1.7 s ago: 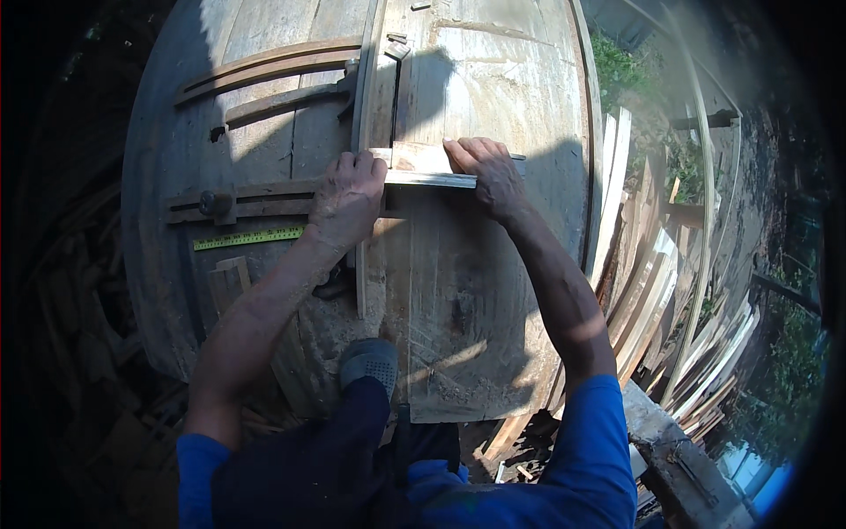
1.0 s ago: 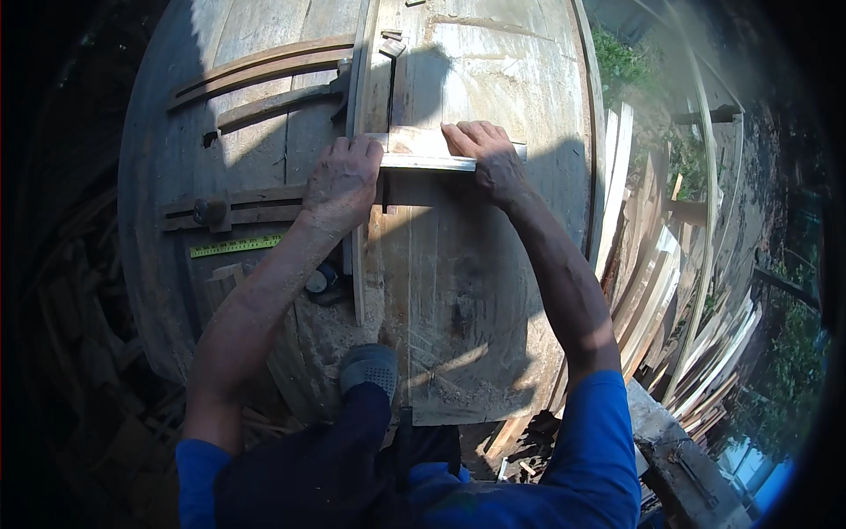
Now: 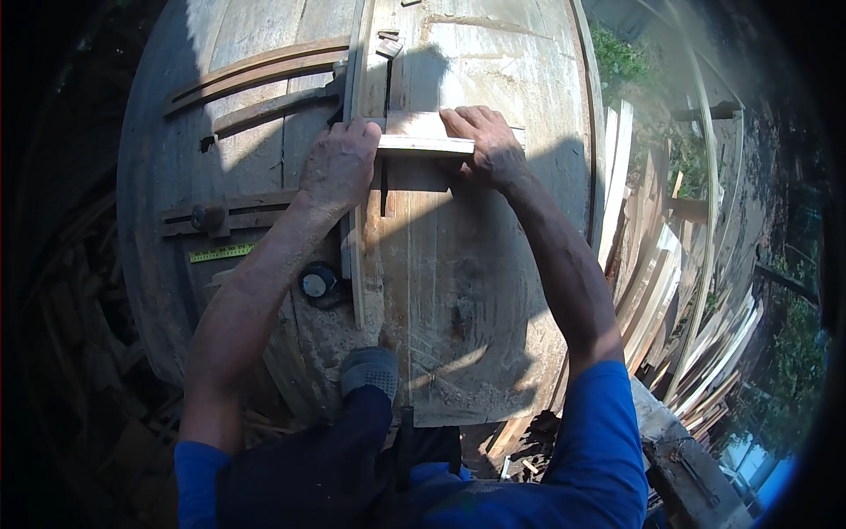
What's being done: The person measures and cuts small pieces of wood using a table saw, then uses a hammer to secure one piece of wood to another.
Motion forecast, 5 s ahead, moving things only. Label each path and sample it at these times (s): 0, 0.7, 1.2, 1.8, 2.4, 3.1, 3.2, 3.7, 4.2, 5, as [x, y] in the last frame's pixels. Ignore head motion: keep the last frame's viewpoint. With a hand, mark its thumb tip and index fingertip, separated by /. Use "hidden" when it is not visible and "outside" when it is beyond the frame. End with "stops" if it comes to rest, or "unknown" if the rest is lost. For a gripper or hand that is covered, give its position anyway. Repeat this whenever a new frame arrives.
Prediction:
small plywood push block: [423, 145] [424, 130] [425, 118] [428, 94] [497, 100] [523, 181] [522, 182] [522, 183] [493, 284] [441, 352]
wood piece with tenon: [418, 124] [419, 109] [417, 97] [422, 74] hidden hidden hidden hidden [503, 266] [516, 291]
left hand: [360, 149]/[366, 142] [365, 136]/[365, 128] [363, 123]/[368, 108] [367, 90]/[373, 78] [327, 219]/[327, 177] [337, 217]/[335, 179] [337, 217]/[336, 179] [337, 217]/[335, 180] [435, 284]/[453, 249] [401, 343]/[408, 332]
right hand: [457, 159]/[445, 111] [462, 147]/[445, 99] [464, 136]/[445, 89] [466, 113]/[450, 67] [502, 139]/[532, 104] [523, 214]/[561, 190] [522, 214]/[561, 190] [523, 214]/[560, 192] [525, 297]/[539, 257] [536, 317]/[529, 288]

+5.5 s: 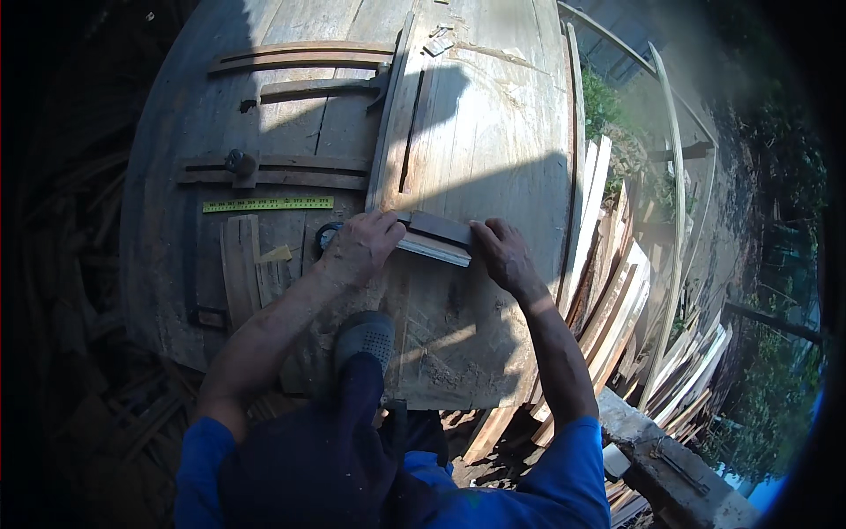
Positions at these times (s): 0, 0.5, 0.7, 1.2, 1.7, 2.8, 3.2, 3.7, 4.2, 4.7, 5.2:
small plywood push block: [432, 247] [430, 235] [427, 234] [435, 224] [444, 208] [440, 169] [441, 156] [441, 147] [443, 141] [444, 130] [444, 122]
wood piece with tenon: [440, 226] [435, 220] [430, 217] [433, 206] [441, 192] [439, 155] [439, 142] [438, 132] [441, 127] [443, 116] [445, 108]
left hand: [390, 243]/[392, 236] [387, 227]/[390, 216] [379, 228]/[385, 209] [394, 216]/[402, 193] [407, 202]/[419, 176] [384, 160]/[389, 153] [384, 149]/[391, 142] [385, 143]/[393, 132] [391, 126]/[396, 122] [390, 118]/[398, 113] [391, 112]/[398, 107]
right hand: [485, 247]/[475, 221] [469, 237]/[456, 209] [465, 233]/[455, 207] [464, 220]/[456, 195] [470, 206]/[458, 182] [479, 168]/[465, 149] [473, 162]/[467, 138] [471, 161]/[466, 131] [461, 155]/[470, 124] [459, 144]/[470, 113] [461, 139]/[471, 109]

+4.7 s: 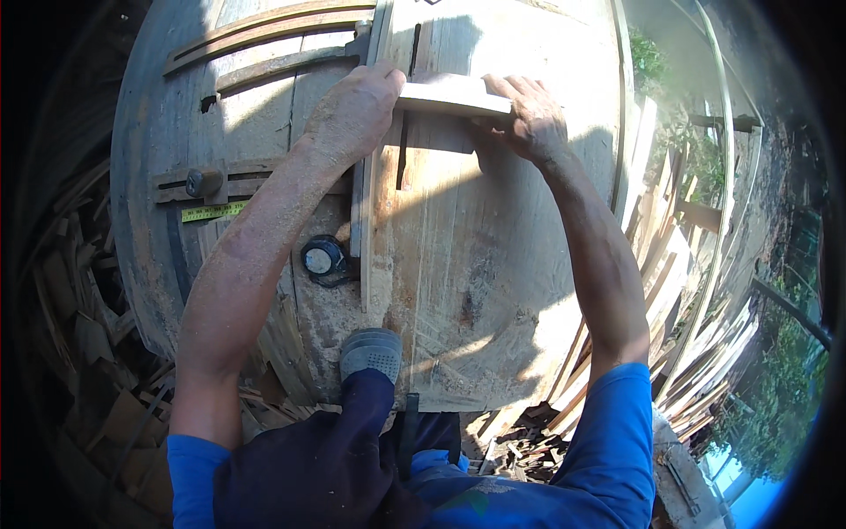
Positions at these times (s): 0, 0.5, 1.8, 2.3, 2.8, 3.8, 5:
small plywood push block: [453, 102] [455, 90] [461, 53] [550, 131] [511, 331] hidden [461, 457]
wood piece with tenon: [451, 83] [454, 71] [457, 39] [512, 135] [443, 362] [246, 440] [293, 458]
yellow measuring tape strip: [214, 212] [214, 212] [214, 212] [214, 212] [214, 212] [214, 212] [337, 394]
left hand: [378, 93]/[389, 85] [379, 85]/[389, 76] [392, 52]/[399, 42] [329, 138]/[303, 69] [450, 363]/[447, 327] [221, 425]/[185, 384] [315, 470]/[311, 438]
right hand: [476, 118]/[488, 78] [479, 110]/[489, 71] [486, 79]/[494, 40] [553, 179]/[569, 163] [512, 372]/[499, 349] [303, 201]/[300, 181] [440, 341]/[464, 329]

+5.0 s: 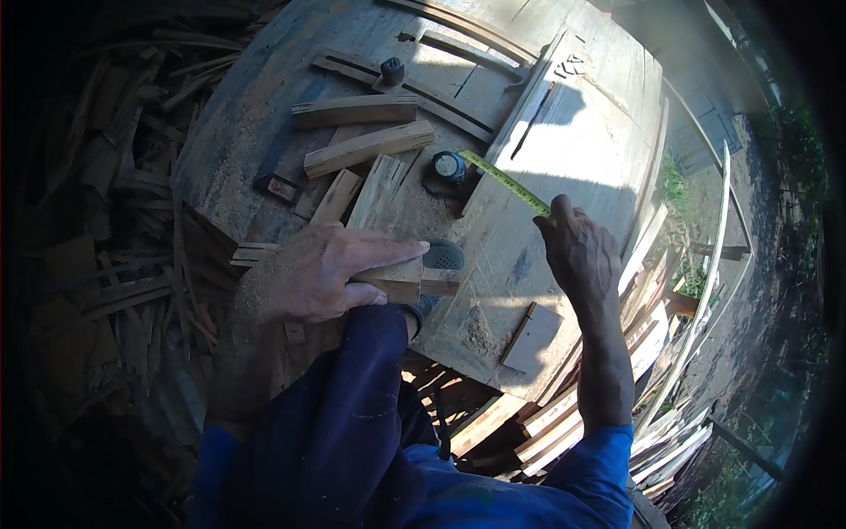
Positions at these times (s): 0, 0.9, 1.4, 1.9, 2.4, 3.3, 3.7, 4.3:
wood piece with tenon: [370, 271] [363, 348] [364, 349] [360, 347] [373, 338] [352, 341] stops
yellow measuring tape strip: [509, 184] [472, 352] [469, 351] [565, 294] [534, 320] [505, 322] [460, 350] [440, 344]
left hand: [377, 303]/[424, 242] [386, 350]/[426, 327] [386, 350]/[420, 331] [382, 354]/[418, 326] [409, 333]/[437, 304] [397, 338]/[424, 321] [392, 343]/[421, 332] [394, 339]/[413, 333]
right hand: [545, 222]/[561, 220] [538, 364]/[542, 349] [536, 364]/[540, 353] [576, 347]/[580, 342] [578, 314]/[560, 305] [532, 360]/[528, 339] [499, 361]/[497, 354] [476, 354]/[473, 342]

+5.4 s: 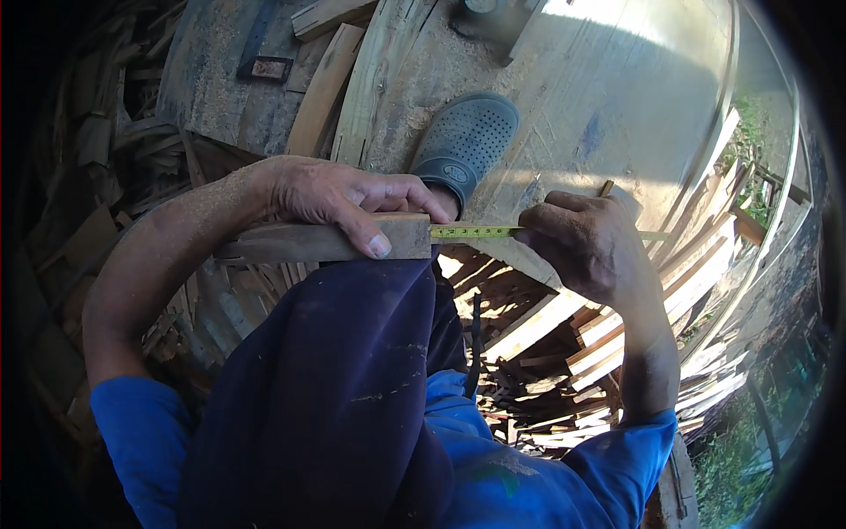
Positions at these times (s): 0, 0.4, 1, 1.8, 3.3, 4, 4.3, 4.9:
wood piece with tenon: [337, 242] [346, 236] [297, 193] [255, 86] hidden hidden hidden hidden
yellow measuring tape strip: [482, 231] [485, 229] [453, 21] [446, 12] stops
claw hammer: hidden hidden outside outside [554, 46] [569, 52] [569, 53] [574, 59]
left hand: [387, 266]/[435, 217] [387, 255]/[429, 219] [358, 168]/[376, 121] [281, 63]/[252, 39] outside stops
right hand: [522, 242]/[528, 228] [528, 239]/[533, 225] outside outside [533, 69]/[541, 62] [545, 71]/[544, 66] [545, 74]/[548, 68] [549, 84]/[543, 78]

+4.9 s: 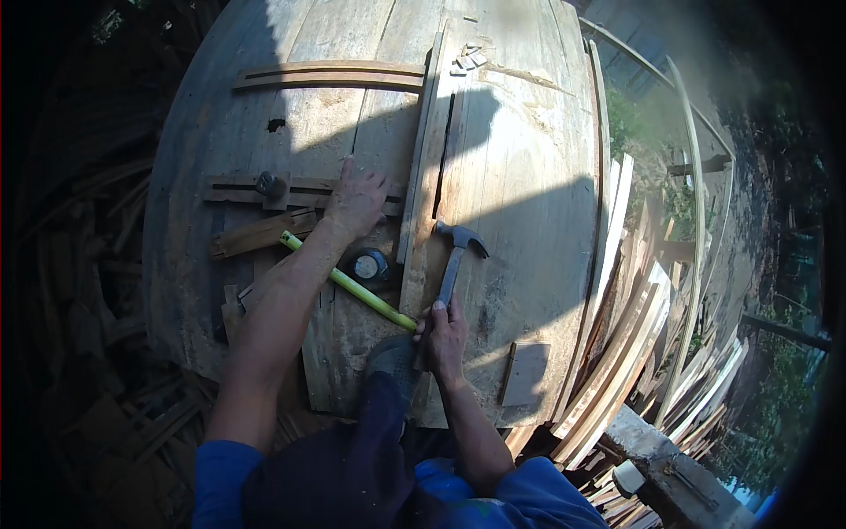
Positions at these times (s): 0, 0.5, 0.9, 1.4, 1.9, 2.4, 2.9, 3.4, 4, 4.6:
wood piece with tenon: hidden hidden hidden [230, 310] [235, 327] [218, 333] [371, 314] [462, 260] [473, 219] [482, 219]
yellow measuring tape strip: [349, 282] [349, 282] [349, 282] [349, 282] [349, 282] [316, 253] [286, 261] stops
claw hammer: [452, 268] [455, 275] [342, 136] stops
left hand: [379, 216]/[386, 182] [375, 218]/[383, 182] [294, 184]/[265, 180] [156, 205]/[168, 201] [245, 312]/[222, 305] [222, 311]/[187, 274] [373, 296]/[333, 271] [400, 243]/[393, 226] [410, 222]/[403, 196] [449, 326]/[445, 312]
right hand: [439, 301]/[435, 292] [434, 311]/[441, 294] [353, 175]/[367, 147] [253, 183]/[270, 195] [266, 169]/[279, 170] [364, 296]/[353, 275] [391, 363]/[400, 295] [487, 274]/[478, 245] [477, 231]/[469, 202] [521, 309]/[558, 284]

